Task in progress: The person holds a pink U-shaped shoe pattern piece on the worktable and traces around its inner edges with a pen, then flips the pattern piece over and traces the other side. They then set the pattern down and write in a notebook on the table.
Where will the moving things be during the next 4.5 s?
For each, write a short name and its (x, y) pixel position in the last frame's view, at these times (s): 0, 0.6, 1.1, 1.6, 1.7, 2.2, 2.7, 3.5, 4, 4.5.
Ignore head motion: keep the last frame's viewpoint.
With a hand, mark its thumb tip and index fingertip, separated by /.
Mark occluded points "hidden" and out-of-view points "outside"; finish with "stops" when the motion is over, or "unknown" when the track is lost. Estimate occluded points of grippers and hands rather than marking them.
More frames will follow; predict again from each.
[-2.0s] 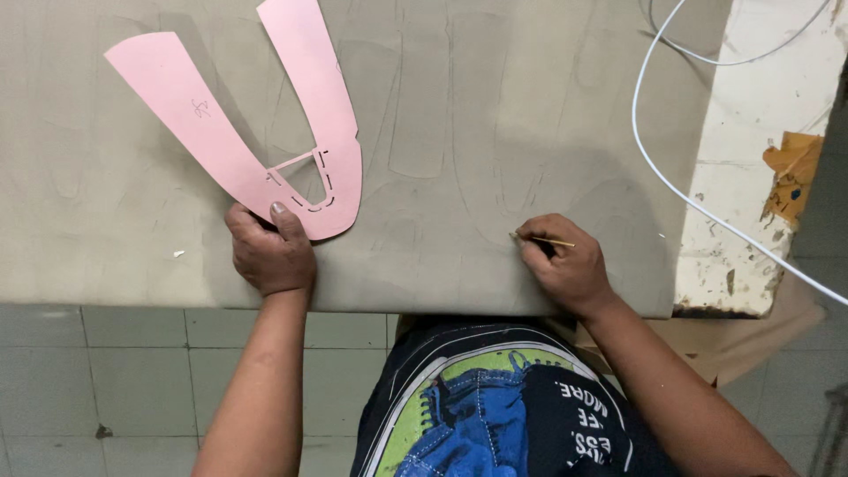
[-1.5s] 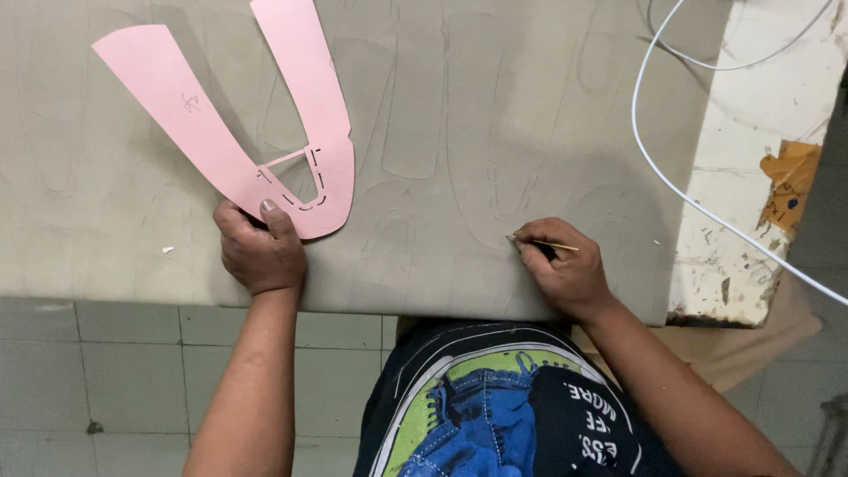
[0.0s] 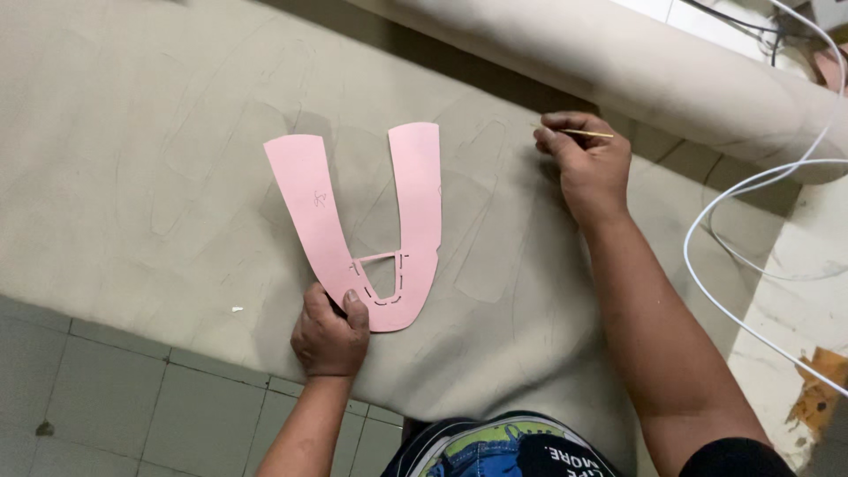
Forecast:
pink U-shaped shoe pattern piece: (337, 260) (338, 273) (338, 274) (337, 271) (336, 268) (297, 236) (212, 213) (207, 214) (207, 217) (212, 220)
thin yellow pen: (578, 131) (556, 106) (560, 104) (583, 128) (574, 170) (496, 321) (425, 349) (418, 348) (428, 357) (405, 155)
left hand: (352, 294)/(327, 287) (354, 308)/(328, 301) (353, 307)/(327, 301) (353, 304)/(330, 298) (352, 300)/(332, 297) (298, 269)/(300, 262) (222, 242)/(203, 231) (215, 248)/(197, 236) (216, 251)/(196, 238) (219, 258)/(179, 226)
right hand: (551, 131)/(549, 123) (536, 110)/(537, 108) (539, 107)/(538, 105) (552, 130)/(554, 125) (548, 169)/(551, 163) (478, 315)/(476, 313) (409, 336)/(416, 332) (401, 341)/(405, 335) (406, 347)/(410, 343) (383, 148)/(387, 143)

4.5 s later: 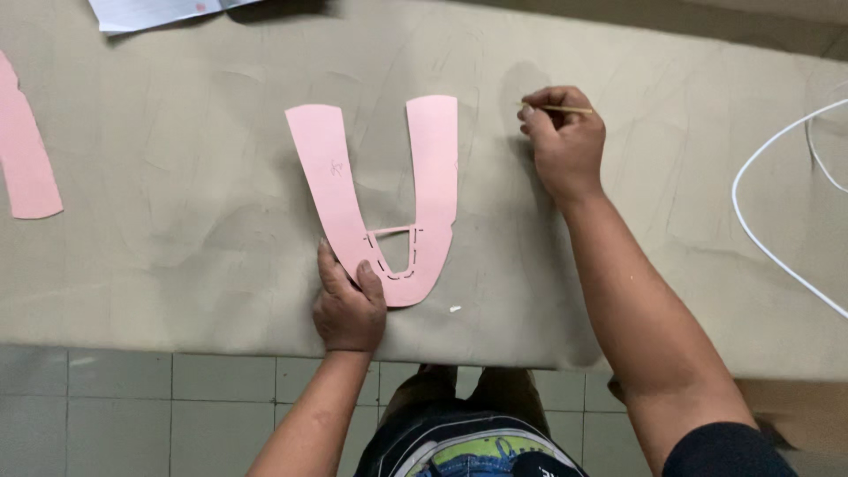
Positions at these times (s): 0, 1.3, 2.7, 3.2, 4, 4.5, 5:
pink U-shaped shoe pattern piece: (348, 231) (355, 244) (202, 232) (205, 230) (207, 232) (215, 234) (201, 245)
thin yellow pen: (558, 107) (521, 3) (388, 273) (398, 267) (399, 265) (412, 243) (436, 216)
left hand: (364, 268)/(318, 244) (371, 279)/(326, 255) (204, 260)/(183, 251) (209, 258)/(183, 250) (210, 260)/(186, 251) (221, 256)/(195, 255) (195, 272)/(194, 270)
right hand: (530, 107)/(532, 100) (500, 8)/(503, 7) (373, 282)/(370, 272) (383, 281)/(380, 270) (384, 272)/(380, 264) (393, 254)/(392, 244) (416, 211)/(423, 212)

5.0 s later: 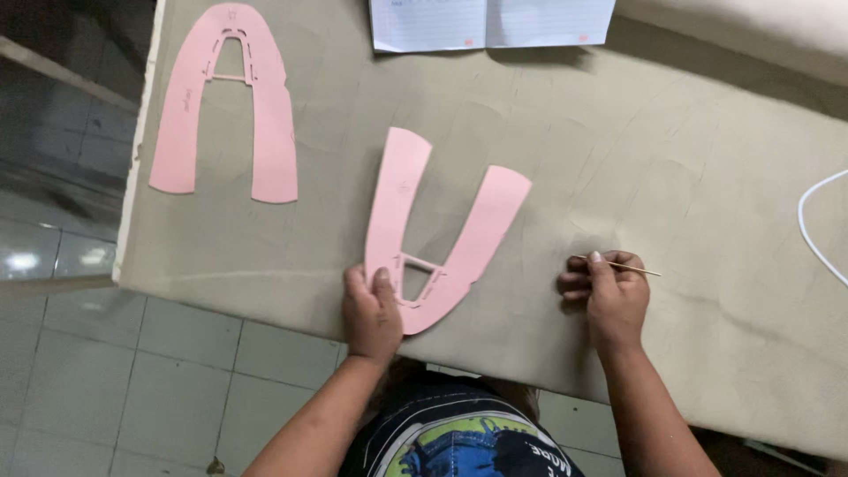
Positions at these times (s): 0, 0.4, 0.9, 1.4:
pink U-shaped shoe pattern piece: (384, 248) (294, 204) (295, 208) (292, 212)
thin yellow pen: (619, 265) (563, 133) (565, 16) (577, 51)
open lined notebook: (489, 23) (489, 23) (476, 1) (475, 14)
left hand: (381, 272)/(370, 268) (289, 227)/(270, 214) (290, 230)/(269, 216) (287, 236)/(266, 223)
right hand: (598, 257)/(603, 259) (543, 120)/(533, 122) (539, 3)/(536, 12) (548, 36)/(556, 32)

